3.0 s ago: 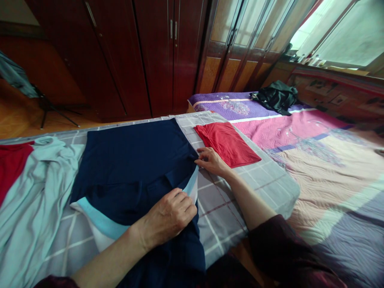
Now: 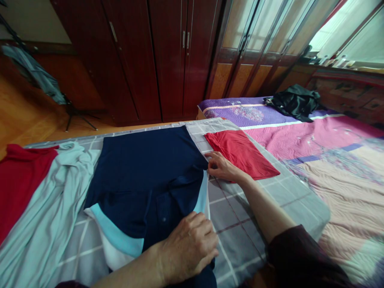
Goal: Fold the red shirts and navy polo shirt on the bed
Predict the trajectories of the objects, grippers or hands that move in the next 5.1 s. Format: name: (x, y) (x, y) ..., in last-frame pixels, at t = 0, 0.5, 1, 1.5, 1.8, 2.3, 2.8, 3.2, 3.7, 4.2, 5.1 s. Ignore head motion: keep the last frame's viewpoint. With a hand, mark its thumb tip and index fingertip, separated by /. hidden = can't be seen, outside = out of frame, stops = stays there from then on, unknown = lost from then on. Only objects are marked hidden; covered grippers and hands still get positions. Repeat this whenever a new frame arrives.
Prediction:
navy polo shirt: (156, 196) (155, 191) (152, 187) (159, 201) (160, 203) (159, 202) (161, 201) (159, 197) (160, 204) (158, 209) (161, 204)
left hand: (217, 252)/(210, 248) (209, 234)/(205, 203) (200, 228)/(190, 184) (209, 265)/(198, 267) (198, 260)/(198, 262) (212, 253)/(213, 261) (220, 263)/(218, 261) (219, 280)/(216, 270) outside outside (148, 285)/(160, 264)
right hand: (210, 169)/(209, 172) (199, 171)/(204, 172) (198, 170)/(206, 173) (197, 171)/(204, 172) (197, 171)/(204, 171) (197, 171)/(204, 172) (197, 170)/(199, 163) (188, 185)/(185, 166) (231, 282)/(191, 274) outside outside

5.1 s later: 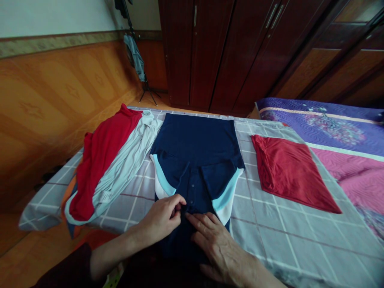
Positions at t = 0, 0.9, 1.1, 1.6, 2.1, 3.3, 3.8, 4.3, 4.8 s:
navy polo shirt: (196, 174) (195, 173) (195, 172) (196, 169) (196, 167) (198, 156) (196, 146) stops
left hand: (176, 213)/(186, 207) (142, 229)/(180, 213) (137, 225)/(174, 206) (148, 209)/(174, 191) (157, 192)/(176, 192) (174, 156)/(178, 160) (169, 140)/(170, 140) (172, 151)/(172, 147) (168, 150)/(166, 145)
right hand: (198, 274)/(192, 245) (232, 237)/(205, 217) (230, 231)/(208, 217) (227, 206)/(216, 195) (225, 191)/(213, 190) (223, 139)/(217, 152) (222, 132)/(225, 134) (212, 136)/(216, 140) (225, 140)/(226, 142)

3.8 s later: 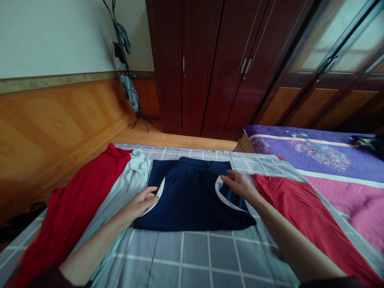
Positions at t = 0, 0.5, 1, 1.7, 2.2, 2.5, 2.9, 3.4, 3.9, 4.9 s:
navy polo shirt: (192, 197) (193, 197) (193, 197) (194, 214) (196, 226) (195, 223) (195, 217) stops
left hand: (159, 196)/(161, 190) (164, 210)/(164, 199) (158, 210)/(156, 196) (147, 237)/(153, 216) (169, 192)/(167, 187) (178, 186)/(176, 190) (174, 187)/(172, 187) (175, 186)/(174, 187) (172, 187)/(173, 177) (167, 207)/(169, 184)
right hand: (220, 177)/(223, 177) (210, 182)/(214, 186) (224, 184)/(225, 185) (261, 240)/(250, 222) (228, 195)/(233, 204) (216, 190)/(214, 191) (217, 185)/(210, 182) (217, 187)/(211, 187) (222, 189)/(213, 177) (202, 200)/(199, 183)

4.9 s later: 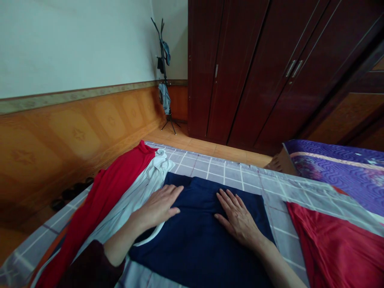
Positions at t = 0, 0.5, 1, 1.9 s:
left hand: (178, 210)/(184, 188) (190, 229)/(193, 199) (186, 197)/(182, 179) (187, 266)/(195, 232)

